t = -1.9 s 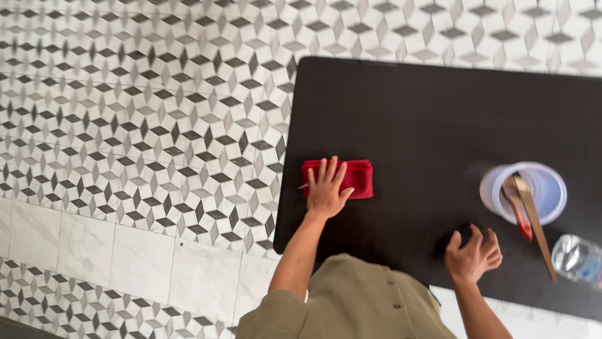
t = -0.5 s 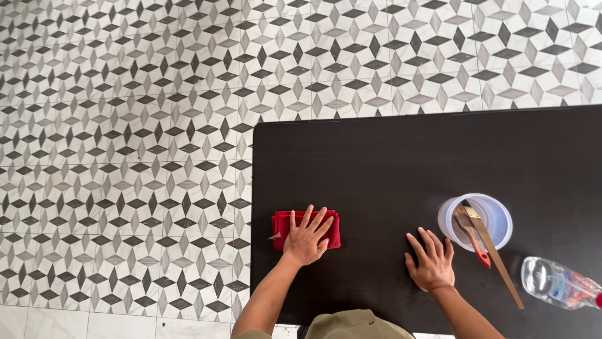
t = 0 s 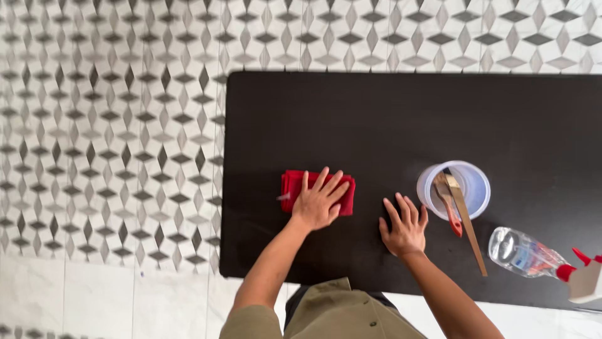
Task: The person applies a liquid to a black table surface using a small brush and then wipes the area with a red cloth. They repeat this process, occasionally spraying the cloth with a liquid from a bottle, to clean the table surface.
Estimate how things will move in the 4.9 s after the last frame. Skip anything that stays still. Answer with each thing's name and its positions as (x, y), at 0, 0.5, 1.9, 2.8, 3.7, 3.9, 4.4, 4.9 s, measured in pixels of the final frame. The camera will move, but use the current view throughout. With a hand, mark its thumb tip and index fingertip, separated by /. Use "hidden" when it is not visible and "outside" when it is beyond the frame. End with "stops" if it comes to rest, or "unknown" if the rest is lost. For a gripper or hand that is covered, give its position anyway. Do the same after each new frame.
folded red cloth: (318, 193) (326, 181) (254, 149) (296, 136) (318, 184) (281, 183) (243, 160) (252, 130)
left hand: (339, 207)/(348, 184) (357, 195)/(355, 168) (281, 159)/(278, 133) (326, 147)/(327, 121) (345, 200)/(345, 170) (308, 195)/(301, 168) (270, 172)/(263, 144) (283, 140)/(277, 113)
right hand: (383, 224)/(387, 202) (387, 212)/(391, 191) (392, 213)/(396, 193) (391, 213)/(394, 195) stops

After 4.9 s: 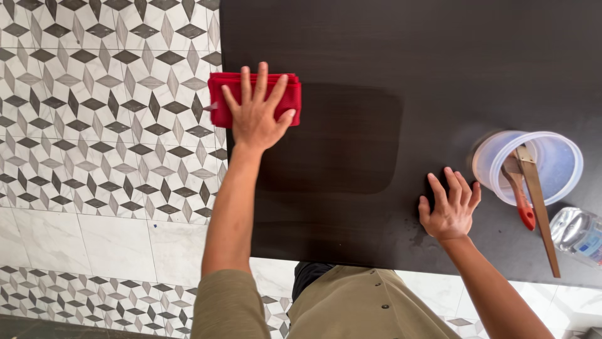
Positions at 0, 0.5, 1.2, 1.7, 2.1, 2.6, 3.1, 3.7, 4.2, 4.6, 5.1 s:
folded red cloth: (255, 100) (354, 91) (264, 135) (337, 142) (243, 126) (231, 119) (238, 114) (357, 110) (366, 147) (250, 145) (329, 149)
left hand: (296, 110)/(285, 74) (389, 109)/(391, 69) (303, 138)/(283, 106) (380, 144)/(363, 113) (263, 103)/(234, 92) (263, 108)/(238, 78) (273, 82)/(234, 65) (413, 88)/(371, 58) (412, 127)/(380, 98) (271, 111)/(237, 96) (359, 124)/(330, 102)
right hand: (424, 196)/(431, 175) (421, 188)/(428, 165) (426, 186)/(434, 162) (424, 186)/(432, 162) (426, 193)/(434, 169) (426, 191)/(435, 168) stops

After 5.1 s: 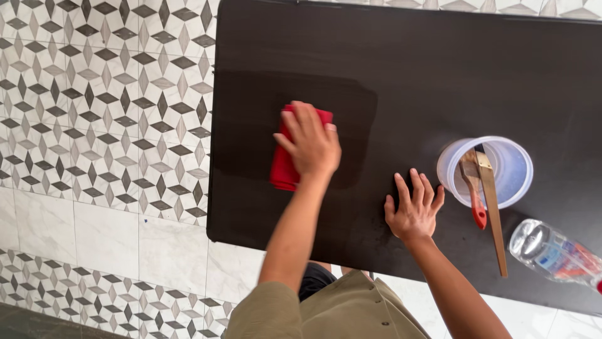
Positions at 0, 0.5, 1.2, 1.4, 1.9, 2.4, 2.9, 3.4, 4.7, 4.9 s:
folded red cloth: (301, 148) (346, 136) (248, 110) (222, 110) (267, 160) (308, 213) (333, 169) (283, 202) (313, 212) (322, 226)
left hand: (331, 127)/(306, 105) (378, 113)/(359, 87) (266, 78)/(242, 59) (239, 80)/(215, 60) (292, 135)/(267, 115) (342, 209)/(331, 182) (361, 153)/(344, 129) (304, 187)/(284, 168) (341, 201)/(324, 178) (347, 217)/(334, 196)
right hand: (390, 199)/(398, 176) (391, 196)/(400, 172) (388, 199)/(396, 177) (389, 198)/(396, 176) (388, 200)/(397, 176) (389, 196)/(398, 172) (390, 184)/(399, 161) (399, 184)/(409, 164) (394, 190)/(403, 166) (394, 188)/(403, 166)

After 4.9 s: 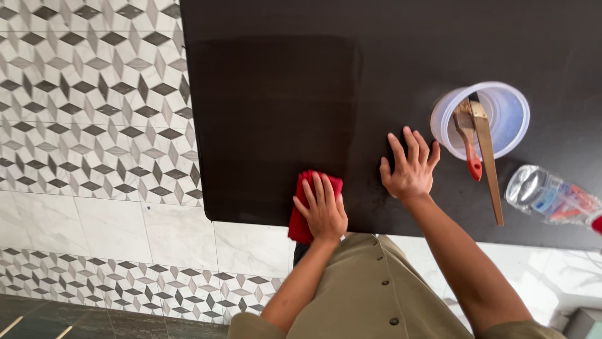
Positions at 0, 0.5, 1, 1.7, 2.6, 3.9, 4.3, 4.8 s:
folded red cloth: (315, 207) (334, 158) (333, 99) (211, 90) (322, 179) (198, 105) (201, 100) (209, 181)
left hand: (340, 195)/(324, 175) (359, 135)/(340, 112) (359, 69)/(336, 46) (226, 57)/(199, 41) (356, 169)/(339, 145) (230, 76)/(193, 58) (234, 73)/(195, 54) (237, 158)/(204, 142)
right hand: (385, 160)/(392, 136) (384, 163)/(391, 137) (384, 172)/(389, 148) (386, 167)/(391, 144) (388, 157)/(396, 131) (387, 166)/(393, 141) (390, 169)/(397, 145) (389, 174)/(395, 149)

